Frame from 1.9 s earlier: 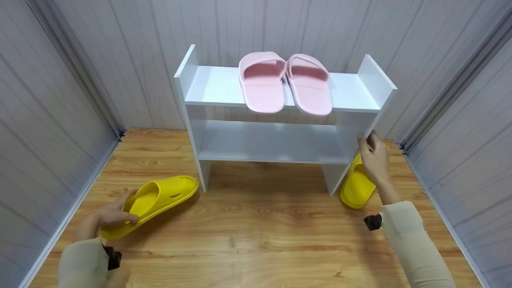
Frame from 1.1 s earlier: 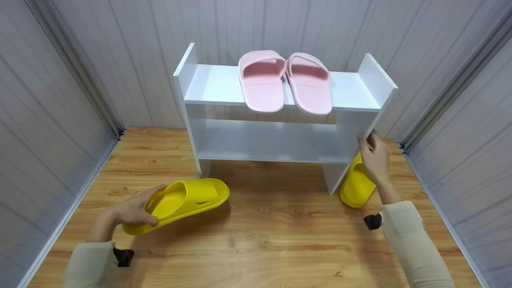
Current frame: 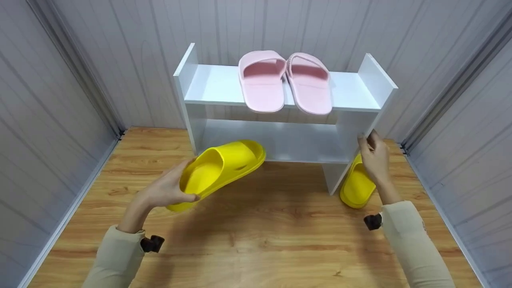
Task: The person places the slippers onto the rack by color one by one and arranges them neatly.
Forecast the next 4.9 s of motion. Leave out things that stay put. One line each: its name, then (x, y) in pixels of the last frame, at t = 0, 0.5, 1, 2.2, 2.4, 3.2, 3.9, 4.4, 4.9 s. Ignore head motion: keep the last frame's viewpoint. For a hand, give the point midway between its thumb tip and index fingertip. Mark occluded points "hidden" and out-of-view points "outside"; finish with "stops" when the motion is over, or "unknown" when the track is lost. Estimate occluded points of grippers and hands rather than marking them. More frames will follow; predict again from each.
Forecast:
yellow slipper: (218, 171) (225, 158) (228, 151) (230, 147) (230, 147) (243, 143) (248, 140) stops
left hand: (197, 176) (210, 167) (219, 161) (214, 163) (214, 165) (234, 162) (241, 162) (243, 160) (219, 145)

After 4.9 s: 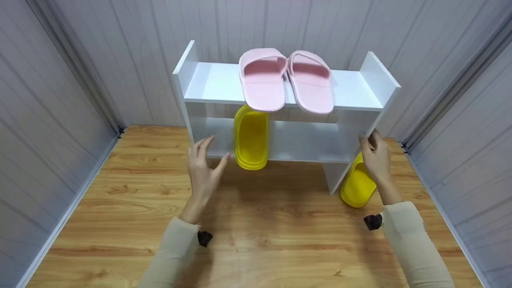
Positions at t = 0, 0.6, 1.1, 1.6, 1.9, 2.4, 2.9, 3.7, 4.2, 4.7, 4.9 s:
yellow slipper: (359, 180) (359, 180) (359, 180) (359, 180) (359, 180) (361, 179) (363, 181) (366, 183) stops
left hand: (219, 144) (194, 126) (193, 129) stops
right hand: (359, 130) (360, 129) (359, 130) (376, 137) (370, 160) (359, 179) (362, 182) (369, 184) stops

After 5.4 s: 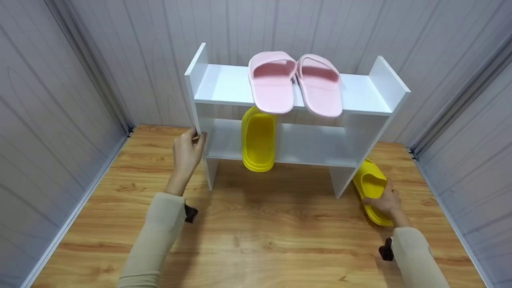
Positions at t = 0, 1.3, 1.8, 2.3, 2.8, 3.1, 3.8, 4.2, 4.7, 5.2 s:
yellow slipper: (373, 190) (385, 211) (374, 217) (359, 206) (349, 177) (342, 166) (333, 157) (332, 152) stops
right hand: (374, 188) (387, 206) (377, 209) (367, 200) (359, 179) (351, 171) (337, 164) (337, 160) (336, 158) (354, 168)

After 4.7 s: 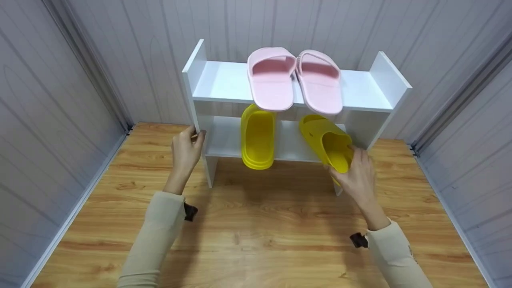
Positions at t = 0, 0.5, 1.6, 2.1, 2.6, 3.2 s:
yellow slipper: (331, 148) (334, 149) (317, 146) (308, 142) (304, 140) (304, 139)
right hand: (336, 155) (354, 165) (335, 170) (322, 169) (317, 168) (318, 167)

